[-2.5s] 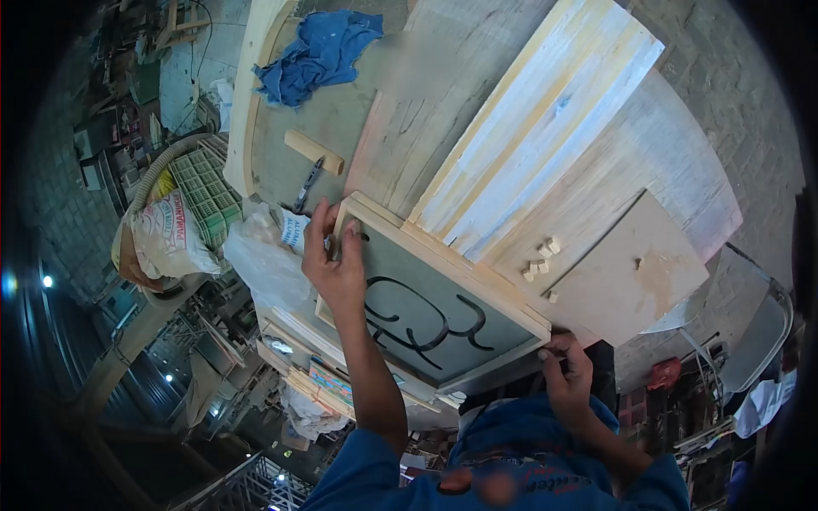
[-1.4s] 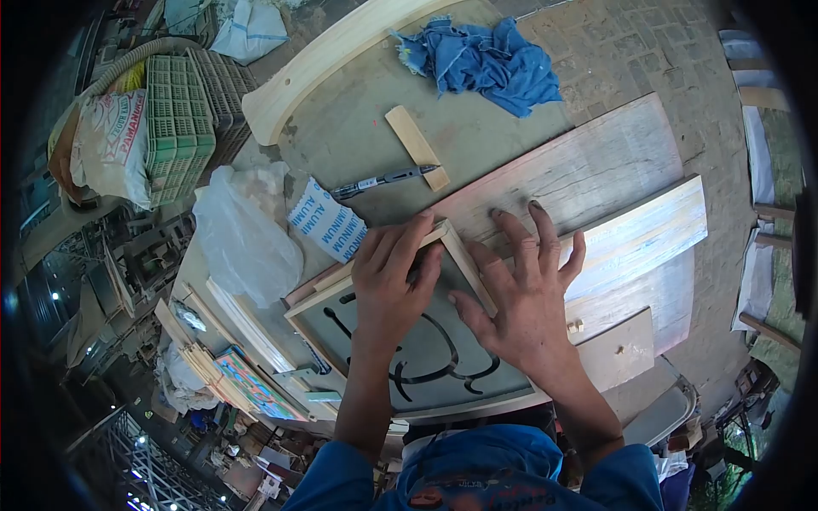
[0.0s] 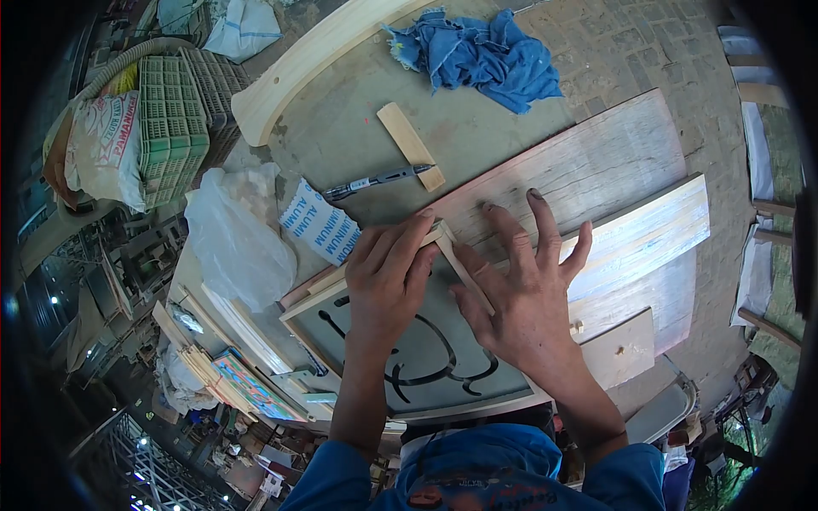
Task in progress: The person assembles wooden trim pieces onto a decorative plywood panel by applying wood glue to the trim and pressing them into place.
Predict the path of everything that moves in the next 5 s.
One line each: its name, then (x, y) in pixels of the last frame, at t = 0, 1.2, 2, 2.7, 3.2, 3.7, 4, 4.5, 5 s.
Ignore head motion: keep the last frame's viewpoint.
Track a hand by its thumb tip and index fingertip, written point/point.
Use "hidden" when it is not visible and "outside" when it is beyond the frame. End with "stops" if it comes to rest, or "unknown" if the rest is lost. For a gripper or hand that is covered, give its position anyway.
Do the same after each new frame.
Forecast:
wood-framed green maze panel: (415, 335) (407, 339) (407, 339) (396, 340) stops
left hand: (430, 247)/(426, 213) (405, 261)/(383, 222) (308, 374)/(299, 369) (304, 350)/(292, 342) (307, 351)/(293, 343) (304, 351)/(291, 342) (304, 350)/(290, 341) (304, 350)/(291, 341) (288, 366)/(281, 363)
right hand: (463, 294)/(464, 256) (470, 276)/(484, 250) (316, 328)/(293, 322) (290, 313)/(277, 305) (295, 312)/(284, 308) (296, 313)/(285, 307) (295, 315)/(285, 309) (298, 312)/(288, 306) (281, 334)/(272, 329)

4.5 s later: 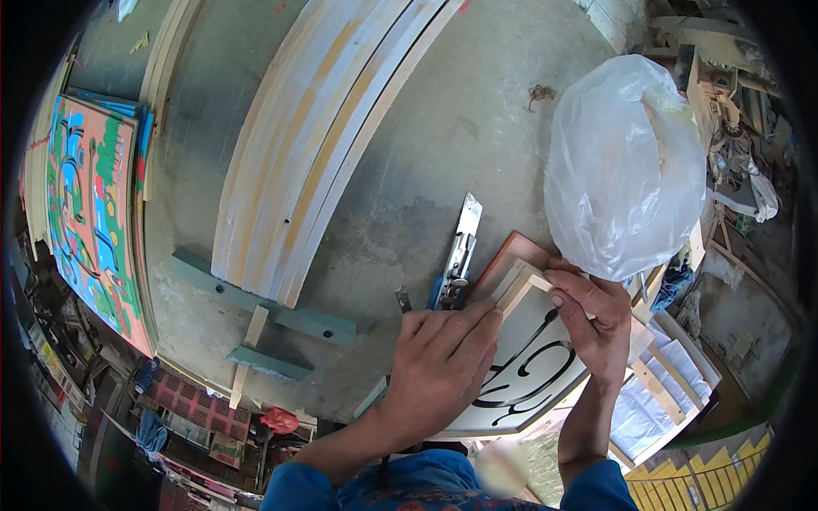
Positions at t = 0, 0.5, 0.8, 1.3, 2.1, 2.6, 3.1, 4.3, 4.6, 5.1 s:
left hand: (490, 337)/(497, 314) (436, 347)/(433, 337) (347, 413)/(347, 411) (369, 441)/(360, 440) (356, 450)/(354, 457) (354, 447)/(354, 449) (348, 448)/(340, 445) (372, 453)/(357, 441) (343, 450)/(342, 439) (415, 412)/(402, 385)
right hand: (557, 296)/(553, 275) (595, 335)/(611, 329) (573, 416)/(567, 405) (440, 458)/(433, 459) (412, 449)/(404, 440) (429, 468)/(434, 472) (405, 457)/(405, 454) (400, 454)/(403, 447) (429, 477)/(428, 468) (582, 417)/(589, 405)

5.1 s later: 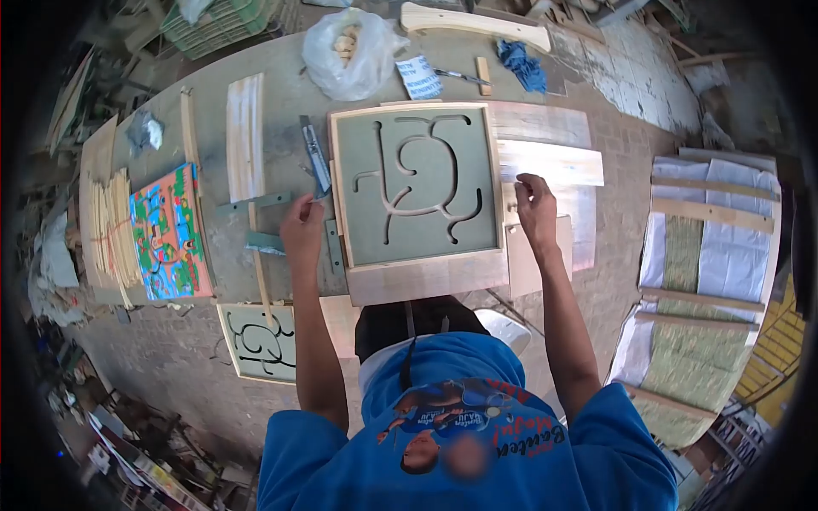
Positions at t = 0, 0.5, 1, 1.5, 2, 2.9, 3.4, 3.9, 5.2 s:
wood-framed green maze panel: (415, 183) (415, 183) (415, 183) (433, 181) (436, 185) (449, 185) (447, 183) (453, 184) (469, 189)
left hand: (319, 203)/(313, 198) (328, 198)/(319, 199) (451, 238)/(457, 222) (496, 260)/(515, 236) (496, 255)/(517, 238) (491, 243)/(511, 220) (487, 241)/(511, 216) (490, 241)/(512, 218) (492, 253)/(516, 222)
right hand: (518, 185)/(520, 175) (503, 187)/(531, 163) (517, 293)/(511, 292) (505, 324)/(501, 322) (495, 325)/(490, 322) (506, 281)/(517, 254) (499, 275)/(508, 248) stops

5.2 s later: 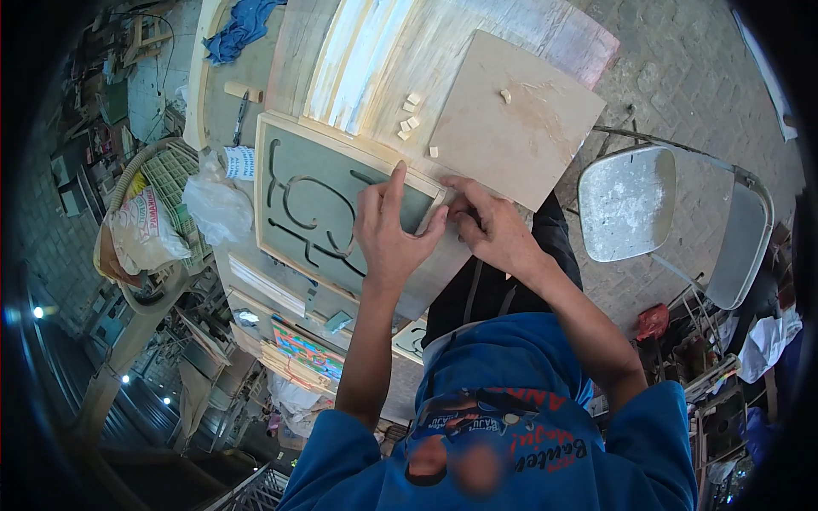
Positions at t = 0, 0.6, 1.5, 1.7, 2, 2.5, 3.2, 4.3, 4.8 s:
wood-framed green maze panel: (327, 207) (331, 205) (328, 204) (327, 204) (327, 204) (319, 209) (281, 200) (221, 196) (244, 163)
left hand: (435, 210)/(401, 164) (435, 205)/(400, 157) (435, 205)/(399, 157) (433, 206)/(399, 157) (437, 201)/(403, 157) (406, 199)/(372, 176) (228, 148)/(211, 128) (250, 139)/(227, 114) (262, 130)/(240, 110)
right hand: (467, 222)/(450, 184) (470, 223)/(449, 180) (469, 220)/(444, 188) (469, 220)/(443, 188) (463, 219)/(443, 190) (467, 209)/(470, 203) (464, 202)/(457, 209) (436, 236)/(439, 215) (418, 221)/(442, 208)

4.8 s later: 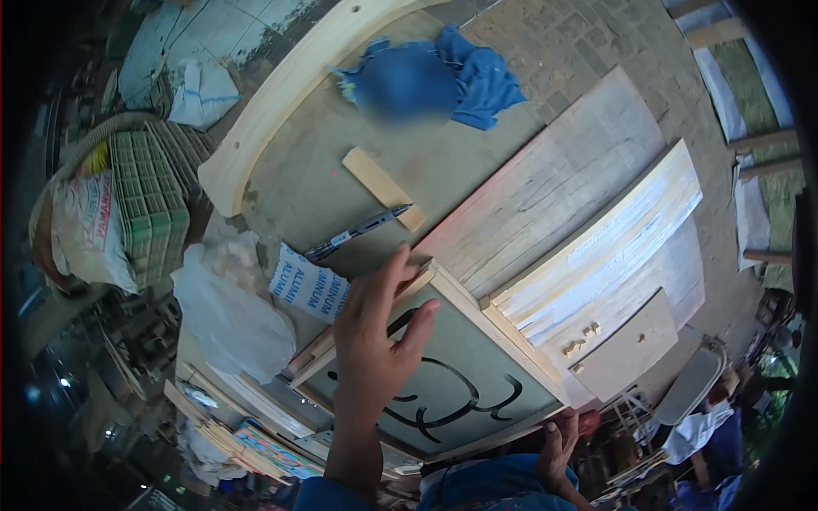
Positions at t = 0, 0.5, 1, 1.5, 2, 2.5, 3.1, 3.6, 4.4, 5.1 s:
wood-framed green maze panel: (435, 377) (455, 374) (473, 379) (477, 381) (475, 382) (463, 378) (464, 376) (456, 375) (386, 411) (399, 392)
left hand: (438, 305)/(410, 250) (434, 300)/(396, 248) (431, 298)/(387, 245) (422, 292)/(395, 243) (419, 294)/(392, 242) (446, 307)/(397, 247) (450, 305)/(400, 247) (452, 305)/(406, 247) (280, 412)/(284, 407) (299, 408)/(273, 398)
right hand: (552, 423)/(557, 405) (552, 425)/(554, 405) (548, 425)/(557, 399) (546, 420)/(551, 406) (540, 422)/(546, 416) (545, 418)/(549, 417) (547, 418)/(549, 417) (546, 419)/(549, 412) (587, 423)/(581, 424) (437, 267)/(455, 233)

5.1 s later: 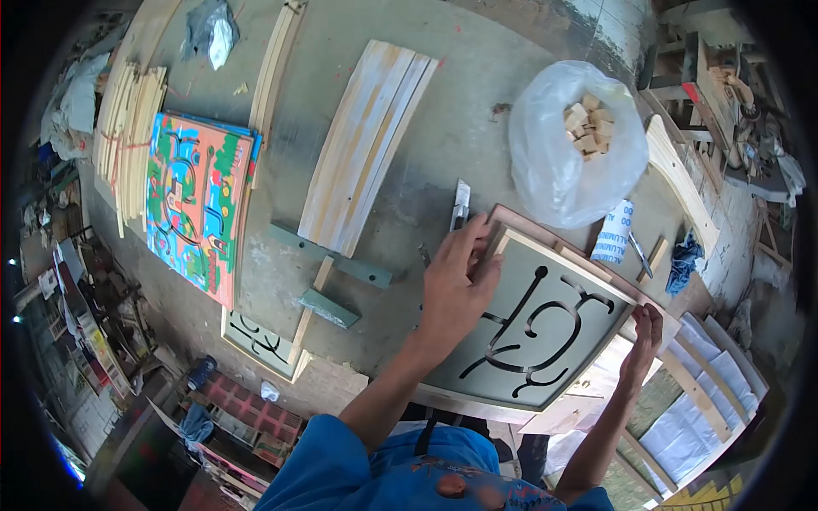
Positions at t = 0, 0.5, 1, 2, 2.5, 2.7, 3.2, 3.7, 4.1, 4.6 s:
left hand: (497, 258)/(482, 214) (499, 254)/(482, 208) (504, 246)/(492, 209) (496, 247)/(491, 211) (428, 245)/(426, 227) (359, 310)/(364, 312) (359, 414)/(359, 412) (391, 414)/(375, 408) (409, 400)/(387, 394) (409, 397)/(388, 390)
right hand: (647, 311)/(644, 304) (639, 316)/(638, 307) (633, 325)/(635, 311) (634, 315)/(633, 305) (650, 333)/(648, 328) (636, 360)/(627, 358) (462, 449)/(464, 449) (460, 427)/(466, 421) (453, 412)/(461, 403) (455, 410)/(460, 403)

